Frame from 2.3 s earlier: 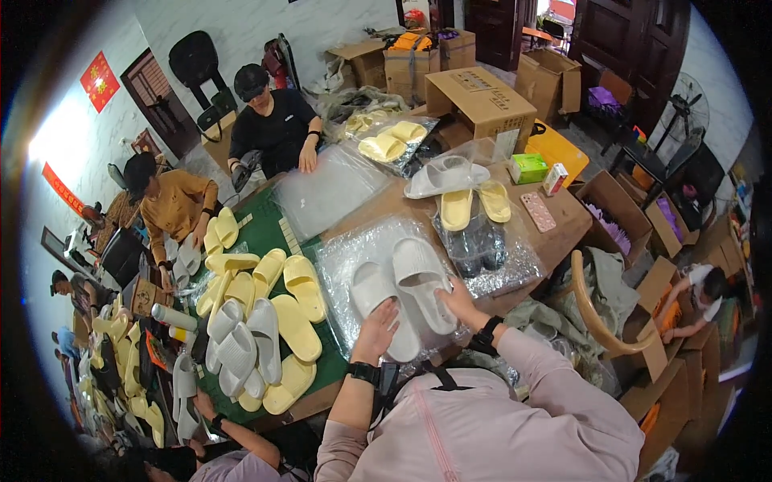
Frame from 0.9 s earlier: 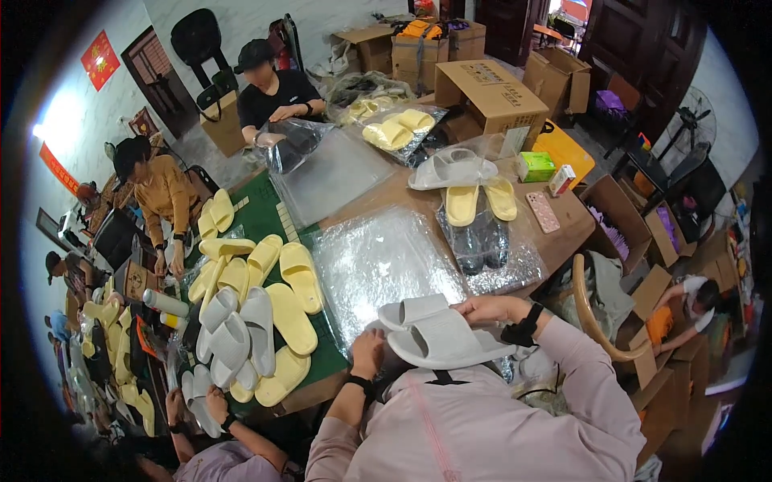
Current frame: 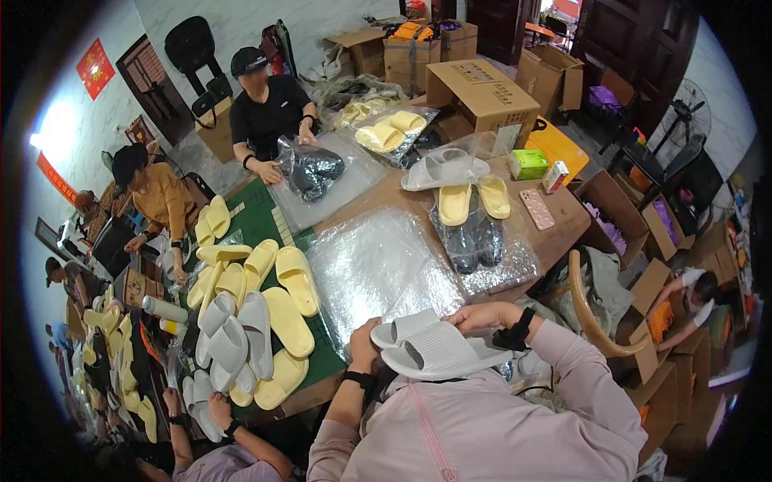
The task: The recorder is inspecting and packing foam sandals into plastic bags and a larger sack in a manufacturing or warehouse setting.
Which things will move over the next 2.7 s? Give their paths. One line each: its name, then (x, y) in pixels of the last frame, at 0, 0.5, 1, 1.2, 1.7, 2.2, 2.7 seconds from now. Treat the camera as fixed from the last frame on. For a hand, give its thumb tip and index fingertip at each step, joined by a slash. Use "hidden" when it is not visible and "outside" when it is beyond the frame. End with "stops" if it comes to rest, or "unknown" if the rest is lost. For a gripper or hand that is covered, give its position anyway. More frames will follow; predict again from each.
pair of light grey sandals: (434, 346) (435, 339) (434, 338) (434, 334) (434, 326) (439, 299) (407, 283)
left hand: (385, 329)/(380, 322) (368, 315)/(366, 311) (347, 310)/(343, 306) (345, 310)/(344, 307) (368, 315)/(368, 308) (382, 308)/(381, 298) (412, 313)/(414, 299)

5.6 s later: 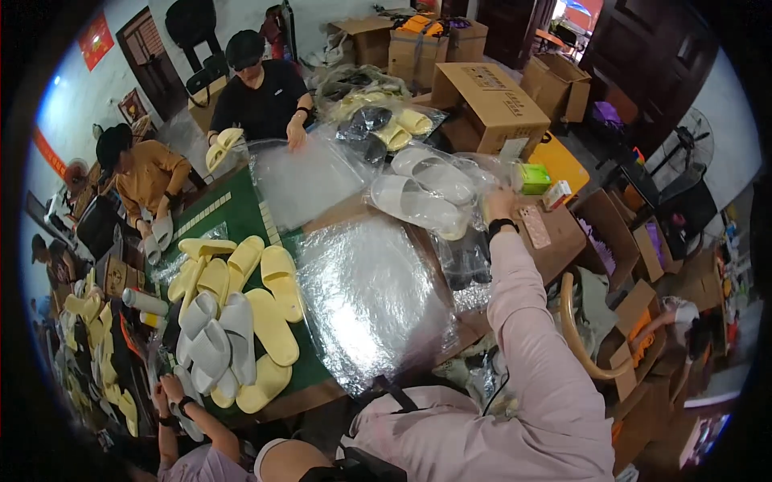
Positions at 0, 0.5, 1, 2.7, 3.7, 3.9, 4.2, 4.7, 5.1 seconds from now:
pair of light grey sandals: (422, 193) (437, 201) (422, 235) (556, 419) (511, 406) (474, 386) (473, 392) (465, 410) (447, 386)
clear plastic bag: (432, 193) (448, 201) (430, 240) (562, 423) (515, 409) (476, 392) (473, 397) (465, 415) (447, 394)
bagged pair of grey sandals: (468, 176) (474, 179) (476, 194) (638, 418) (551, 415) (514, 410) (510, 420) (486, 445) (478, 426)
bagged pair of yellow sandals: (480, 211) (494, 217) hidden hidden (526, 410) (536, 381) (506, 415) (514, 407) (514, 407)
large green woven sack: (476, 368) (476, 368) (476, 368) (476, 368) (521, 425) (514, 421) (511, 422) (510, 432) (502, 419)
right hand: (497, 185)/(500, 184) (505, 183)/(503, 179) (485, 255)/(484, 254) (630, 438)/(625, 426) (529, 409)/(529, 409) (479, 414)/(479, 415) (473, 430)/(471, 430) (448, 452)/(450, 455) (440, 442)/(440, 444)

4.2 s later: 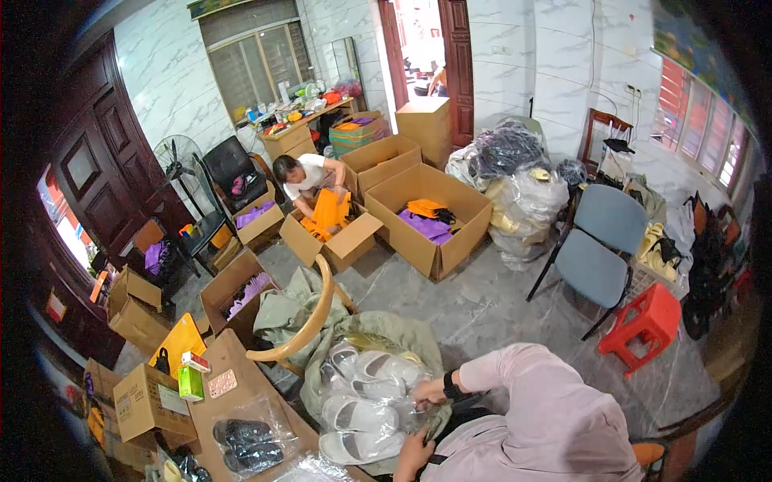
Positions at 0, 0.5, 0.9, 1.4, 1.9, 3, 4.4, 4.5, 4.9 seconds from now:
pair of light grey sandals: (359, 430) (377, 433) (388, 429) (381, 429) (383, 424) (364, 442) (383, 416) stops
clear plastic bag: (365, 428) (383, 431) (396, 426) (389, 425) (388, 420) (365, 440) (383, 416) stops
bagged pair of grey sandals: (388, 376) (420, 388) (425, 381) (422, 393) (418, 382) hidden hidden hidden hidden
bagged pair of yellow sandals: (404, 360) (388, 356) stops
left hand: (433, 443)/(427, 431) (427, 461)/(418, 461) (411, 463)/(399, 463) (404, 457)/(393, 456) (394, 461)/(390, 460) (352, 460)/(336, 454) (381, 465)/(377, 465) (390, 468)/(383, 470) (399, 462)/(390, 468)
right hand: (414, 400)/(415, 402) (444, 413)/(446, 410) (455, 403)/(457, 402) (450, 402)/(450, 401) (450, 379)/(452, 375) (390, 444)/(376, 442) (280, 422)/(285, 413) (279, 430)/(292, 429) (243, 416)/(244, 419)

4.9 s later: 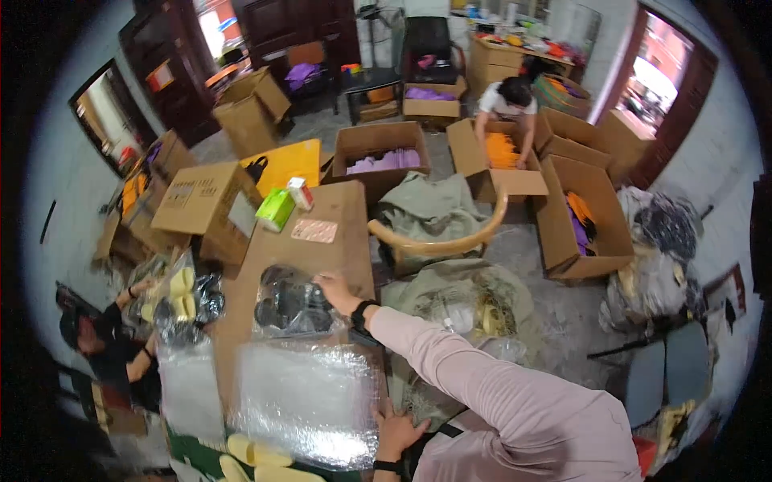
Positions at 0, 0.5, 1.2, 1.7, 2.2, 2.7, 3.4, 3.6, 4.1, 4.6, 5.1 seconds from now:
bagged pair of black sandals: (292, 300) (466, 256) (478, 375) (441, 372) (426, 379) (429, 373) (385, 358) (443, 354) (442, 371) (441, 339) (441, 339)
large green woven sack: (456, 325) (456, 325) (456, 325) (456, 325) (449, 322) (447, 324) (418, 327) (471, 328) (450, 329) (491, 331) (448, 321)
left hand: (431, 420)/(411, 415) (400, 398)/(387, 391) (374, 373)/(370, 368) (367, 373)/(372, 373) (364, 372)/(359, 371) (364, 364)/(356, 359) (337, 369)/(332, 363) (384, 354)/(379, 346) (363, 349)/(358, 340) (402, 316)/(400, 306) (368, 300)/(366, 289)
right hand: (320, 277)/(317, 280) (381, 285)/(364, 257) (455, 326)/(446, 332) (451, 336)/(450, 341) (410, 352)/(420, 363) (411, 370)/(418, 363) (380, 380)/(374, 370) (407, 373)/(409, 368) (408, 351)/(419, 347) (542, 360)/(548, 359) (522, 305)/(515, 305)

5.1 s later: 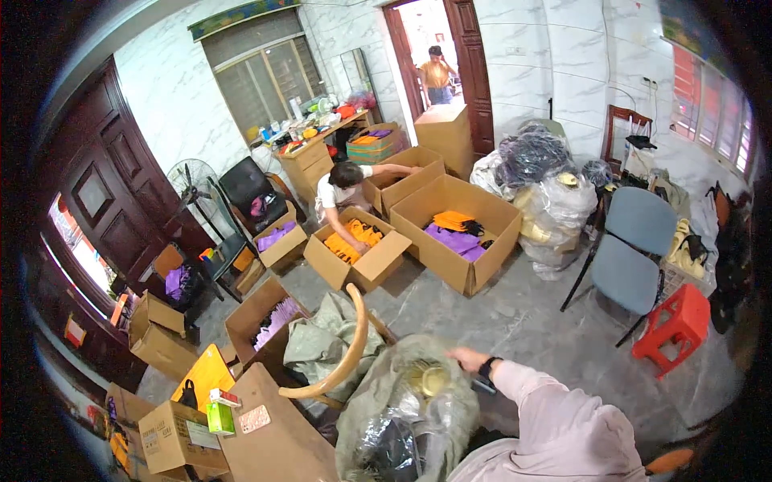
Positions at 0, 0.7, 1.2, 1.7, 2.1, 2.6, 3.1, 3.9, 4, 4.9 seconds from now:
bagged pair of grey sandals: hidden (437, 391) (437, 391) (437, 391) (437, 391) (435, 402) (437, 410) hidden hidden hidden
large green woven sack: (407, 410) (406, 417) (408, 419) (413, 412) (407, 417) (399, 419) (400, 424) (405, 412) (403, 416) (395, 411)
left hand: (315, 450)/(311, 442) (325, 476)/(324, 464) (360, 469)/(334, 471) (463, 449)/(453, 445) (437, 475)/(430, 477) (450, 469)/(445, 463) (437, 470)/(427, 467) outside outside outside
right hand: (441, 357)/(438, 361) (462, 357)/(466, 355) (442, 353)/(443, 355) (448, 321)/(452, 322) (458, 346)/(464, 344) (441, 390)/(442, 378) (458, 397)/(456, 393) (342, 433)/(367, 442) (338, 441)/(365, 448) (319, 434)/(320, 428)

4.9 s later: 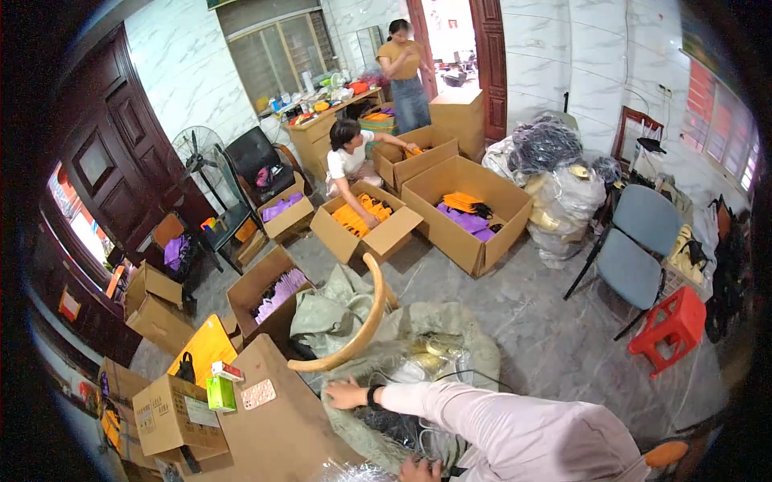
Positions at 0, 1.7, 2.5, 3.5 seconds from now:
large green woven sack: (413, 383) (410, 380) (415, 394) (399, 409)
left hand: (438, 465)/(429, 462) (373, 462)/(366, 457) outside outside
right hand: (331, 406)/(332, 400) (422, 421)/(422, 417) (434, 442)/(431, 438) (390, 452)/(385, 446)

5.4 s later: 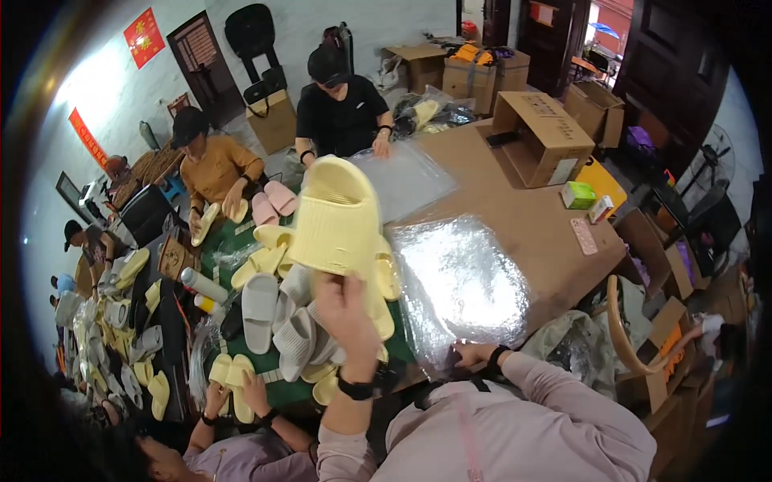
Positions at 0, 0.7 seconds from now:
pair of yellow sandals: (338, 223) (463, 285)
left hand: (343, 272)/(340, 262) (453, 345)/(450, 341)
right hand: (454, 368)/(451, 345) (461, 337)/(464, 335)

